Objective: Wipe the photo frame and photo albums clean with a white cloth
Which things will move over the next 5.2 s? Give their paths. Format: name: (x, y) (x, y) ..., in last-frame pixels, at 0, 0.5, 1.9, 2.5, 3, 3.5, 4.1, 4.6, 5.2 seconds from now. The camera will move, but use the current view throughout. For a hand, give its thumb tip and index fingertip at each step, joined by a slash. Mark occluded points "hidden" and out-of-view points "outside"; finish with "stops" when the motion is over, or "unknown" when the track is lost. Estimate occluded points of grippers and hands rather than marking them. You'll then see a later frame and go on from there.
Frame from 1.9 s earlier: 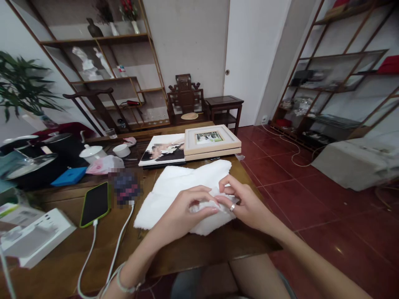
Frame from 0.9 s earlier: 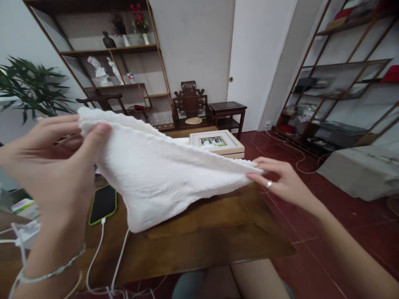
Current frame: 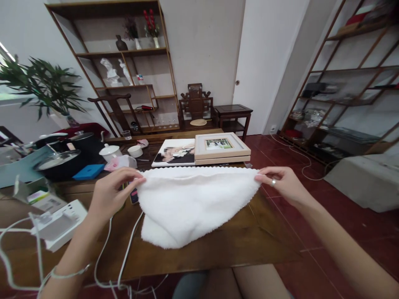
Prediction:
white scalloped-edge cloth: (190, 201) (190, 200) (211, 209) (212, 213) (215, 212) (215, 210) (215, 211) (216, 209) (216, 213)
left hand: (142, 181)/(141, 181) (137, 177)/(136, 177) (143, 243)/(159, 233) (180, 173)/(174, 176) (177, 172)/(173, 170) (175, 184)/(171, 175) (173, 197)/(173, 184) (176, 186)/(176, 182) (160, 237)/(155, 244)
right hand: (256, 178)/(257, 179) (254, 170)/(256, 169) (297, 242)/(292, 244) (237, 171)/(239, 169) (239, 169)/(243, 165) (239, 170)/(244, 165) (239, 170)/(241, 165) (242, 170)/(245, 159) (183, 177)/(182, 174)

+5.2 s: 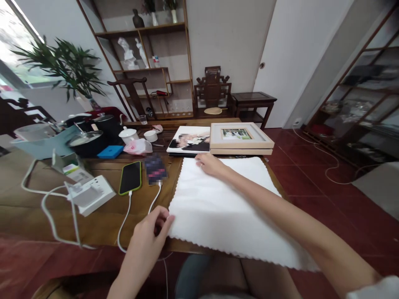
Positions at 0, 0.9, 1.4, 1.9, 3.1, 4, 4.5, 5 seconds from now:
white scalloped-edge cloth: (229, 203) (223, 202) (221, 198) (223, 198) (227, 204) (225, 204) (223, 203) (224, 201)
left hand: (175, 218)/(169, 223) (166, 212)/(158, 224) (185, 184)/(182, 179) (174, 208)/(175, 194) (186, 162)/(182, 164) (184, 161)/(179, 157) (182, 159)/(179, 153) (185, 163)/(179, 151)
right hand: (197, 164)/(195, 161) (190, 159)/(186, 156) (239, 225)/(227, 204) (262, 260)/(248, 220) (248, 262)/(233, 251) (197, 254)/(192, 249) (250, 157)/(254, 155) (259, 157)/(262, 151)

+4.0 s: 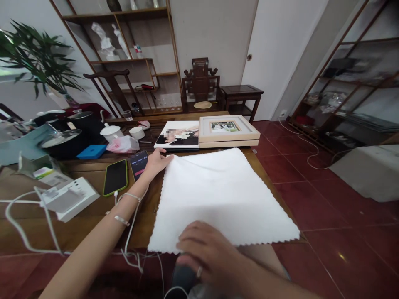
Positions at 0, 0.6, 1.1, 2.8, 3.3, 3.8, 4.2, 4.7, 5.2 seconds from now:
white scalloped-edge cloth: (214, 196) (213, 195) (214, 193) (212, 207) (210, 181) (210, 182) (209, 180) (209, 186) (211, 192)
left hand: (173, 157)/(167, 153) (170, 155)/(167, 149) (173, 158)/(166, 146) (152, 260)/(174, 242) (168, 170)/(166, 175) unknown
right hand: (185, 246)/(181, 242) (238, 148)/(242, 146) (246, 148)/(249, 142) (300, 244)/(284, 235) (247, 158)/(247, 161) (243, 158)/(244, 157) (263, 180)/(261, 166) (261, 185)/(262, 165) (256, 178)/(260, 161)

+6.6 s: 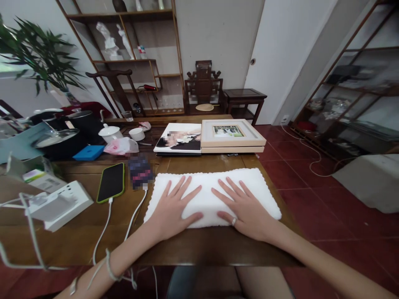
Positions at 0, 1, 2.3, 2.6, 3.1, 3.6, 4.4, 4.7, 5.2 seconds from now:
white scalloped-edge cloth: (211, 196) (224, 221) (221, 184) (227, 162) (212, 211) (223, 206) (207, 212) (195, 213) (189, 213)
left hand: (202, 213)/(204, 187) (170, 189)/(161, 176) (191, 214)/(193, 178) (203, 234)/(196, 174) (182, 201)/(182, 192) (216, 211)/(220, 194) (196, 225)/(202, 213) (159, 203)/(174, 197) (169, 212)/(151, 192)
right hand: (218, 214)/(211, 190) (233, 225)/(227, 198) (211, 191)/(205, 172) (255, 136)/(243, 116) (258, 182)/(255, 175) (256, 182)/(255, 180) (184, 185)/(190, 157) (170, 194)/(173, 163) (204, 202)/(196, 184)

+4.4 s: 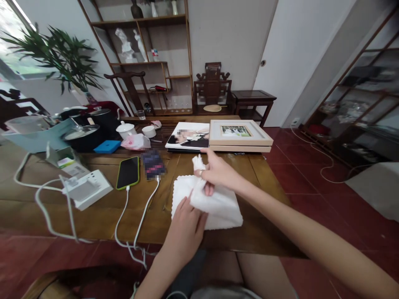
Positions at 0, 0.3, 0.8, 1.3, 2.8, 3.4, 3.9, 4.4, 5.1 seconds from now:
white scalloped-edge cloth: (213, 202) (202, 203) (197, 202) (200, 199) (246, 209) (318, 152) (255, 180) (256, 178) (312, 175)
white wedding album with couple portrait: (189, 135) (189, 135) (189, 135) (189, 135) (189, 135) (189, 135) hidden hidden (202, 205)
left hand: (203, 213)/(209, 203) (171, 191)/(183, 188) (179, 200)/(163, 182) (210, 224)/(211, 195) (230, 198)/(218, 181) (227, 176)/(222, 167) unknown
right hand: (193, 176)/(199, 152) (180, 184)/(184, 157) (211, 193)/(204, 177) (225, 189)/(219, 175) (257, 201)/(251, 177) (305, 175)/(304, 166) (261, 205)/(255, 208) (264, 200)/(256, 204) (298, 190)/(302, 194)

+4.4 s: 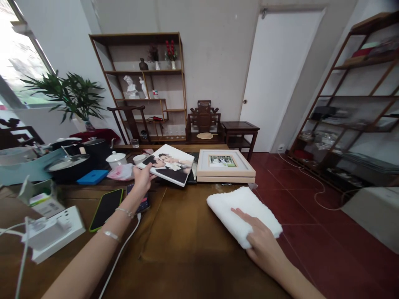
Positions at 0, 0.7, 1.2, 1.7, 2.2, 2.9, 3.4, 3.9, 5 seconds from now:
white scalloped-edge cloth: (244, 214) (293, 213) (256, 237) (252, 228) (246, 208) (238, 208) (242, 247) (235, 215) (242, 283)
white wedding album with couple portrait: hidden (184, 251) (207, 246) (209, 238) (207, 236) stops
right hand: (254, 241)/(245, 247) (284, 230)/(289, 235) (262, 271)/(241, 259) (254, 262)/(245, 264) (250, 229)/(240, 230) (234, 229)/(227, 228) (253, 292)/(239, 294) (233, 233)/(225, 232) outside

